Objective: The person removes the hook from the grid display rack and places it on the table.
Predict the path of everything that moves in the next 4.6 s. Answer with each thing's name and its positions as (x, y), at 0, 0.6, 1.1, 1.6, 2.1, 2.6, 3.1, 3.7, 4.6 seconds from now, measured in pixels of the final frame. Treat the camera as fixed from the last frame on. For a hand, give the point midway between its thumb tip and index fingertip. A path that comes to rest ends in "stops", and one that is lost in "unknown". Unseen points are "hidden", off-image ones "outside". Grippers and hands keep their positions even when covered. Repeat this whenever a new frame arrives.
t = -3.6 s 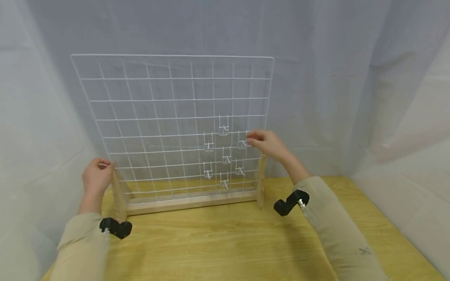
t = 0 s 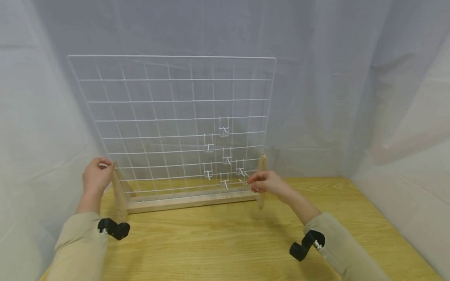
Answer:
white metal hook: (246, 180) (244, 183) (241, 189) (236, 203) (231, 216) (223, 230) (209, 233) (198, 232) (191, 236)
right hand: (244, 183) (243, 184) (241, 190) (237, 205) (232, 216) (223, 228) (210, 230) (200, 230) (193, 232)

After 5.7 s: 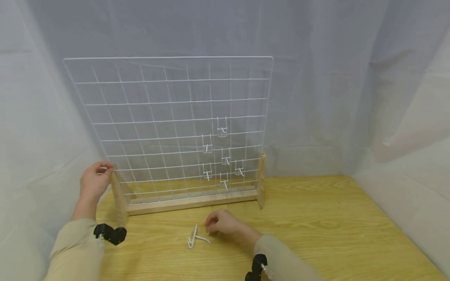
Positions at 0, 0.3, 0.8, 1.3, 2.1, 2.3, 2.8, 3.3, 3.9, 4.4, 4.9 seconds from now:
right hand: (202, 225) (208, 219) (221, 205) (233, 191) (240, 174) (238, 171) (234, 168) (231, 170) (233, 169) (236, 169) (238, 172)

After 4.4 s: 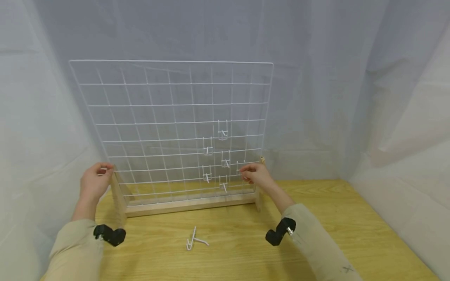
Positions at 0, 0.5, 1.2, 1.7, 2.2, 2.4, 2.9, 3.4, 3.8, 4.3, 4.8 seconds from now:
white metal hook: (240, 169) (241, 176) (240, 185) (238, 192) (233, 204) (231, 208) (223, 219) (218, 228) (217, 232) stops
right hand: (235, 171) (237, 175) (238, 186) (237, 195) (234, 205) (232, 210) (225, 219) (220, 226) stops

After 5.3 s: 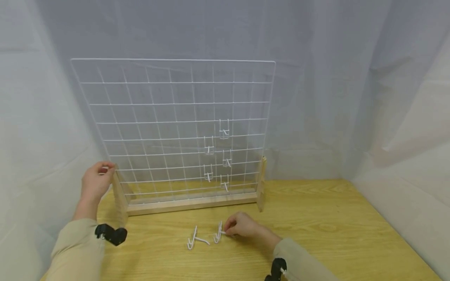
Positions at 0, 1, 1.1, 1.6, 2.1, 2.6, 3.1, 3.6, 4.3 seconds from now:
right hand: (220, 229) (225, 215) (225, 214) (227, 206) (226, 200) (227, 192) (228, 183) (228, 176) (228, 164)

